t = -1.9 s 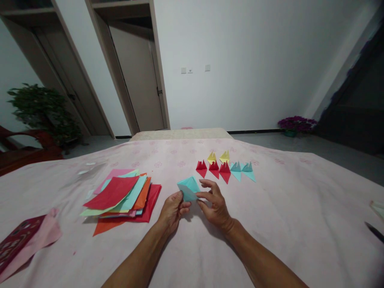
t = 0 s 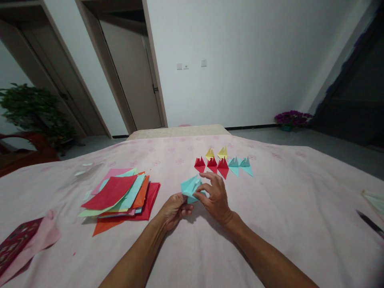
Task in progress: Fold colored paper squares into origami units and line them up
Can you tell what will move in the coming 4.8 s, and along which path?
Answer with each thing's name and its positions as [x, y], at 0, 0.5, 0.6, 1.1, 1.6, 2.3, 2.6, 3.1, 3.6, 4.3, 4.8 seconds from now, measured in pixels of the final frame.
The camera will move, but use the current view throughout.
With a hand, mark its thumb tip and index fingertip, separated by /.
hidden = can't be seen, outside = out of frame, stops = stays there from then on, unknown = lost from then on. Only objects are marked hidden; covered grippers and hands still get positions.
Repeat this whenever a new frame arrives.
light blue folded paper: [191, 189] [190, 186] [189, 186] [188, 187] [192, 191] [191, 188] [184, 184] [183, 185] [185, 183] [186, 185] [187, 185]
left hand: [190, 195]/[190, 195] [190, 194]/[192, 191] [191, 195]/[192, 190] [194, 196]/[193, 192] [195, 196]/[196, 198] [192, 194]/[193, 195] [184, 189]/[186, 192] [185, 190]/[186, 190] [182, 189]/[181, 183] stops
right hand: [195, 191]/[198, 190] [197, 193]/[195, 193] [197, 193]/[195, 194] [196, 190]/[197, 187] [199, 186]/[200, 188] [202, 179]/[203, 171] [195, 192]/[196, 185] [197, 192]/[195, 187] [195, 192]/[193, 184] [193, 195]/[194, 182] [192, 196]/[193, 184]

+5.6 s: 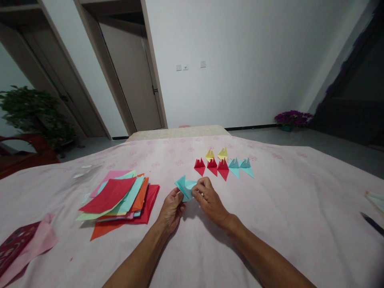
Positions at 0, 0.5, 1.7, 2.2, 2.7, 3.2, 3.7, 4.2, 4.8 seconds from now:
light blue folded paper: [185, 189] [187, 189] [194, 186] [196, 181] [194, 177] [196, 179] stops
left hand: [185, 192]/[185, 187] [185, 192]/[183, 188] [194, 198]/[185, 183] [196, 192]/[199, 181] [190, 178]/[192, 178] stops
right hand: [194, 191]/[192, 196] [192, 192]/[192, 195] [198, 183]/[198, 186] [199, 181]/[200, 184] [202, 180]/[203, 175] [203, 185]/[201, 177] [205, 185]/[202, 177] [206, 184]/[203, 174] [205, 187]/[201, 183]

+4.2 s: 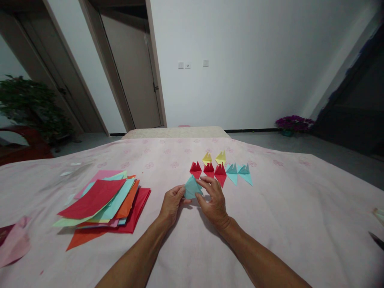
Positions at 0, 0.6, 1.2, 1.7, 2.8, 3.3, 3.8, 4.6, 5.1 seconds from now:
left hand: [188, 187]/[190, 186] [185, 186]/[188, 186] [191, 194]/[190, 192] [189, 189]/[191, 188] [190, 190]/[191, 187] [193, 192]/[193, 188] [193, 191]/[192, 189] [195, 194]/[195, 192] [195, 193]/[195, 192]
right hand: [200, 192]/[197, 180] [199, 194]/[195, 190] [196, 198]/[194, 198] [200, 189]/[200, 190] [198, 192]/[196, 192] [198, 191]/[196, 186] [199, 185]/[200, 182] [199, 184]/[201, 188] [196, 186]/[198, 186]

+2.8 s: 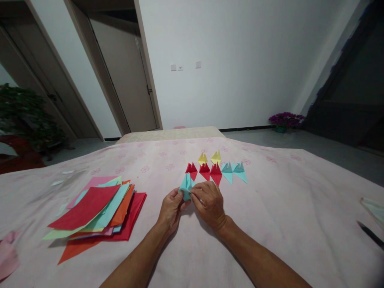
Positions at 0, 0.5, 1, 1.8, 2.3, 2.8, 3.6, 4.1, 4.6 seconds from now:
light blue folded paper: [187, 188] [187, 188] [187, 188] [189, 192] [188, 192] [192, 192] [187, 188] [193, 194] [187, 187]
right hand: [193, 193]/[190, 194] [193, 192]/[190, 188] [193, 186]/[195, 183] [194, 185]/[196, 189] [191, 187]/[193, 187] [193, 184]/[194, 184] [194, 188]/[196, 175] [197, 192]/[193, 177] [199, 185]/[196, 179]

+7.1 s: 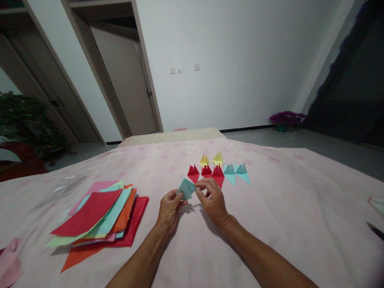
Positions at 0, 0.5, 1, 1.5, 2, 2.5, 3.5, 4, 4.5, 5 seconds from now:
left hand: [185, 193]/[183, 192] [185, 193]/[184, 194] [183, 191]/[185, 195] [187, 193]/[188, 196] [187, 194]/[188, 196] [186, 193]/[188, 195] [186, 194]/[187, 193] [187, 196]/[189, 195] [189, 196]/[191, 193] [191, 199]/[192, 193]
right hand: [199, 190]/[196, 187] [200, 195]/[197, 191] [194, 196]/[191, 198] [193, 194]/[191, 198] [192, 192]/[190, 196] [190, 195]/[192, 193] [192, 194]/[190, 194] [195, 199]/[189, 195] [196, 198]/[192, 190] [196, 200]/[189, 193]

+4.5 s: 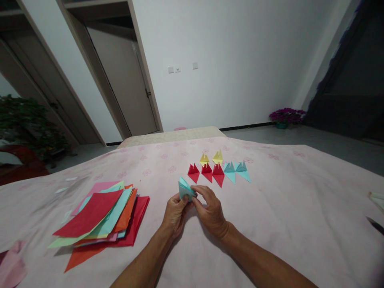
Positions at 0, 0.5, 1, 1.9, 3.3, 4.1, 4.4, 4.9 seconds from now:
light blue folded paper: [186, 190] [185, 192] [185, 201] [189, 199] [192, 201] [194, 206] stops
left hand: [189, 195]/[191, 192] [191, 198]/[192, 192] [187, 193]/[192, 190] [186, 191]/[195, 188] [194, 197]/[199, 202] [195, 198]/[200, 204] stops
right hand: [197, 197]/[191, 189] [196, 199]/[189, 192] [194, 201]/[189, 203] [192, 195]/[193, 195] [193, 192]/[191, 193] [194, 194]/[192, 196] stops

